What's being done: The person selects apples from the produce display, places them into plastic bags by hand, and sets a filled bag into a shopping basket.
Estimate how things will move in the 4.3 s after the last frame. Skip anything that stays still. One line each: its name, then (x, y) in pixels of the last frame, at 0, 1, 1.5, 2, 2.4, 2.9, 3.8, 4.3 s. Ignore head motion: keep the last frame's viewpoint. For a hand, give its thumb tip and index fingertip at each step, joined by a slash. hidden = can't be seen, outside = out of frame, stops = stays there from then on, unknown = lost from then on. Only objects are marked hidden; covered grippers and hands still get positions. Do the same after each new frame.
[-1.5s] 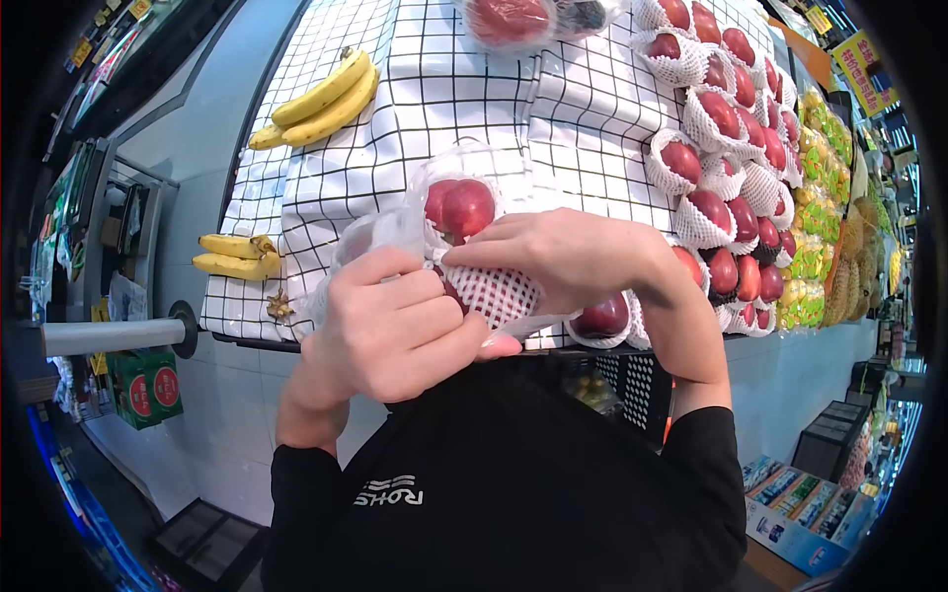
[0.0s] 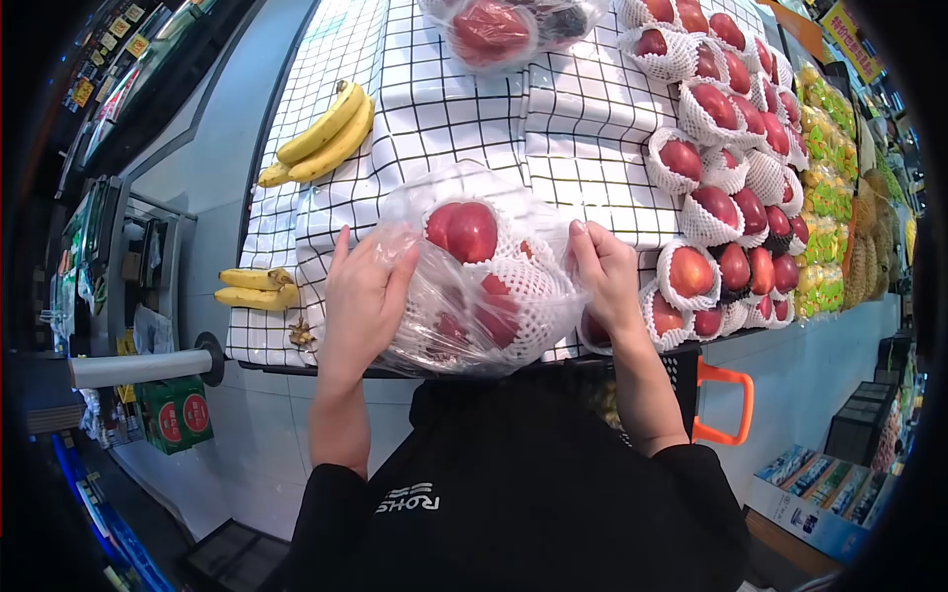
clear plastic bag of netted red fruit: (467, 274) (413, 365) (404, 468) (527, 547) (602, 510) (627, 455) (605, 402) (591, 388)
red apple in white foam net: (515, 305) (386, 492) (479, 550) (588, 581) (629, 545) (646, 476) (621, 410) (604, 398)
left hand: (417, 262)/(408, 231) (176, 467)/(223, 477) (221, 545)/(269, 558) outside (592, 530)/(582, 540) (630, 475)/(620, 481) (609, 422)/(600, 427) (593, 417)/(587, 420)
right hand: (569, 230)/(567, 252) (698, 261)/(582, 333) (703, 529)/(606, 537) (677, 564)/(644, 568) (701, 516)/(682, 518) (705, 468)/(689, 475) (646, 388)/(642, 400) (625, 375)/(621, 384)

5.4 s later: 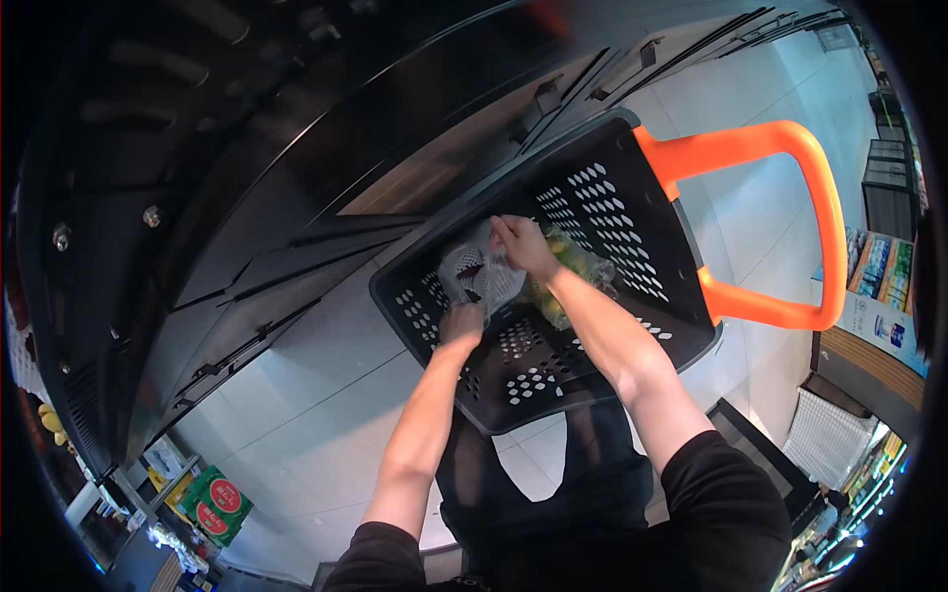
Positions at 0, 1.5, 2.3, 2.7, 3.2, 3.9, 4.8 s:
left hand: (480, 312)/(478, 316) (458, 404)/(448, 390) (376, 524)/(379, 515) (283, 524)/(288, 518) (240, 517)/(247, 506) unknown
right hand: (493, 220)/(497, 241) (585, 353)/(584, 354) (534, 436)/(533, 435) (327, 518)/(333, 500) (238, 544)/(245, 527) unknown

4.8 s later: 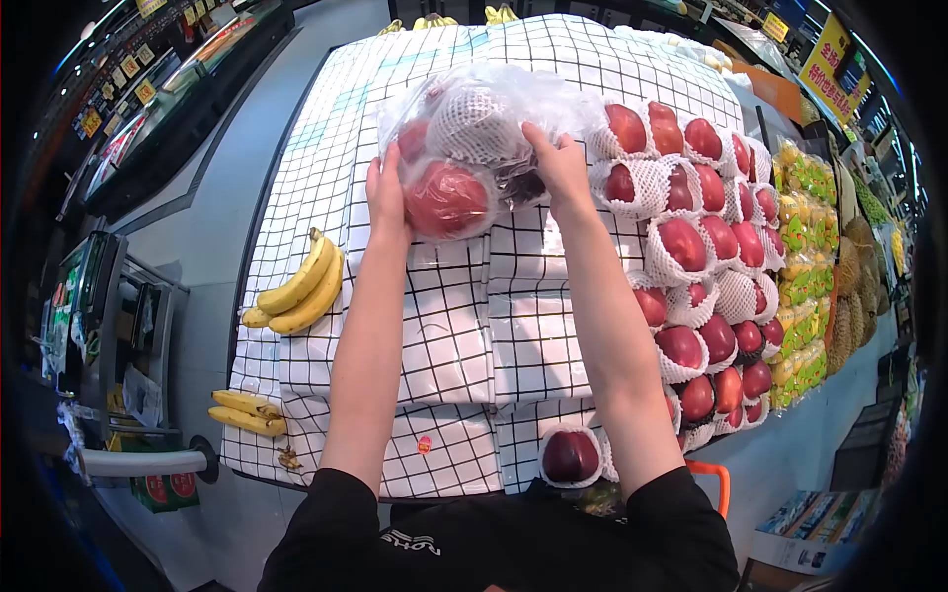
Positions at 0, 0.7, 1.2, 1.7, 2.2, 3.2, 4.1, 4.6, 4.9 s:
clear plastic bag of red fruit in white and black nets: (477, 151) (447, 126) (410, 364) (436, 462) (468, 478) (465, 461) (494, 477) (512, 485) (511, 483)
left hand: (390, 146)/(394, 152) (379, 156)/(409, 148) (317, 377)/(358, 339) (365, 434)/(384, 414) (371, 439)/(381, 421) (398, 504)/(401, 481) (347, 524)/(370, 501) (377, 571)/(411, 542) (394, 561)/(421, 538)
right hand: (526, 124)/(532, 136) (523, 32)/(475, 50) (610, 345)/(510, 355) (524, 467)/(489, 463) (548, 464)/(500, 456) (525, 460)/(501, 437) (559, 486)/(569, 470) (580, 485)/(562, 434) (577, 479)/(559, 436)

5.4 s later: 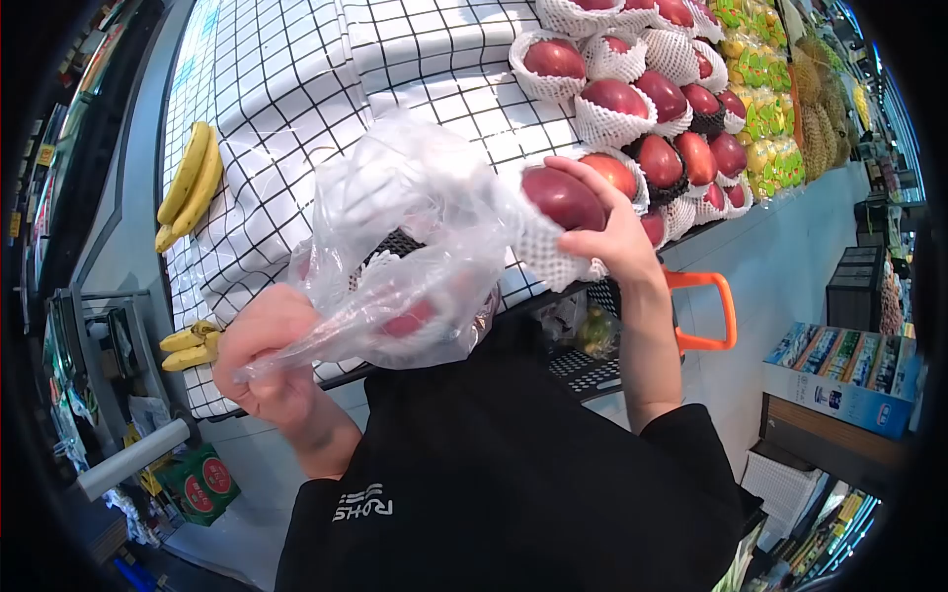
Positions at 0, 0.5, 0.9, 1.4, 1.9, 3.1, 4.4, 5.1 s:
clear plastic bag of red fruit in white and black nets: (403, 259) (412, 279) (369, 251) (354, 248) (367, 352) (318, 269) (388, 255) (407, 247)
dark red apple in white foam net: (560, 215) (544, 238) (515, 280) (478, 281) (468, 307) (307, 292) (330, 258) (330, 258)
left hand: (263, 361)/(297, 330) (362, 389)/(391, 308) (490, 407)/(417, 205) (483, 380)/(398, 198) (260, 442)/(310, 334) (142, 385)/(144, 308) (239, 394)/(211, 265) (310, 265)/(300, 235)
right hand: (560, 238)/(549, 165) (642, 245)/(553, 197) (516, 347)/(557, 183) (475, 384)/(514, 176) (506, 397)/(354, 177) (304, 326)/(305, 266) (427, 287)/(432, 254) (444, 279)/(443, 266)

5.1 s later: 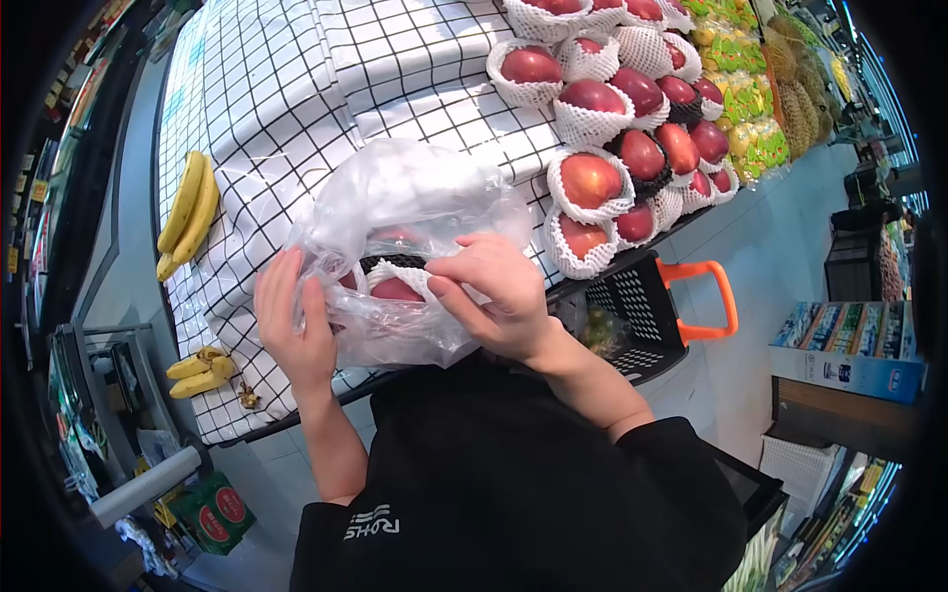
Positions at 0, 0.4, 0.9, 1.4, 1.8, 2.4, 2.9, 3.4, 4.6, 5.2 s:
clear plastic bag of red fruit in white and black nets: (403, 259) (394, 260) (404, 264) (404, 264) (404, 264) (404, 264) (404, 264) (404, 264) (404, 264) (347, 266)
red apple in white foam net: (548, 10) (548, 10) (548, 10) (548, 10) (548, 10) outside (553, 5) (592, 48) (537, 225) (435, 194)
left hand: (310, 280)/(299, 253) (268, 328)/(254, 275) (299, 414)/(255, 375) (513, 291)/(494, 253) (559, 52)/(521, 14) outside outside (609, 23)/(551, 0) (527, 313)/(493, 32) (382, 383)/(386, 350)
right hand: (440, 283)/(438, 270) (455, 308)/(459, 290) (495, 312)/(499, 284) (541, 236)/(538, 215) (595, 35)/(605, 13) (555, 27)/outside (544, 40)/outside (655, 39)/(581, 22) (571, 342)/(534, 93) (484, 204)/(419, 104)

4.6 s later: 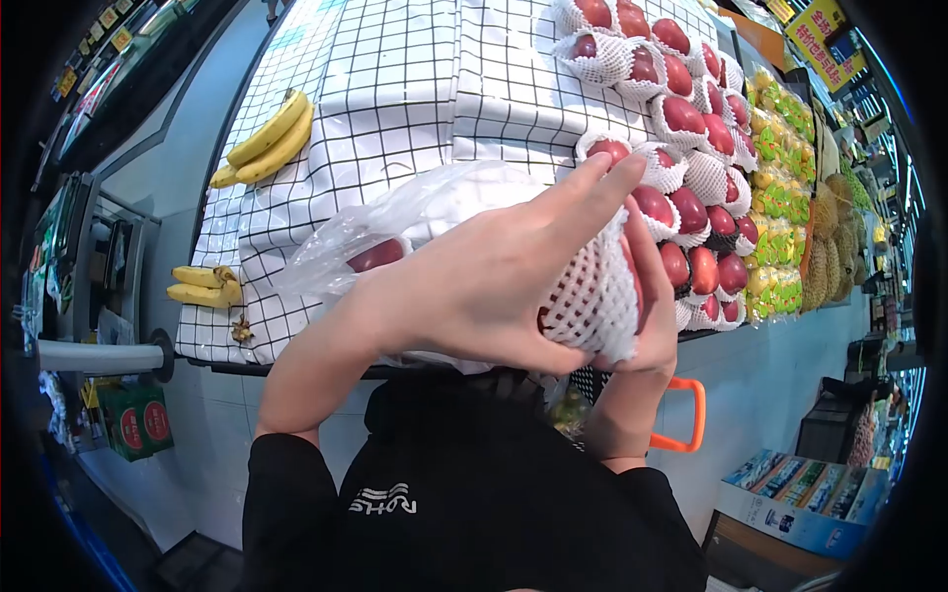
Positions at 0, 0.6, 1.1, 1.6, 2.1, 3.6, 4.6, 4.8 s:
clear plastic bag of red fruit in white and black nets: (407, 237) (398, 253) (423, 264) (427, 267) (438, 256) (434, 257) (475, 245) (475, 245)
red apple in white foam net: (595, 284) (539, 237) (452, 227) (438, 255) (434, 239) (463, 216) hidden hidden
left hand: (566, 341)/(631, 154) (422, 359)/(441, 333) (458, 412)/(496, 404) (380, 295)/(342, 217) (350, 196)/(341, 207) (338, 183)/(359, 202) (608, 34)/(588, 43) (608, 50)/(594, 45)
right hand: (588, 373)/(622, 192) (577, 255)/(543, 164) (457, 268)/(451, 174) (459, 270)/(438, 213) (441, 257)/(432, 185) (470, 247)/(480, 175) (618, 81)/(612, 78) (624, 76)/(610, 69)

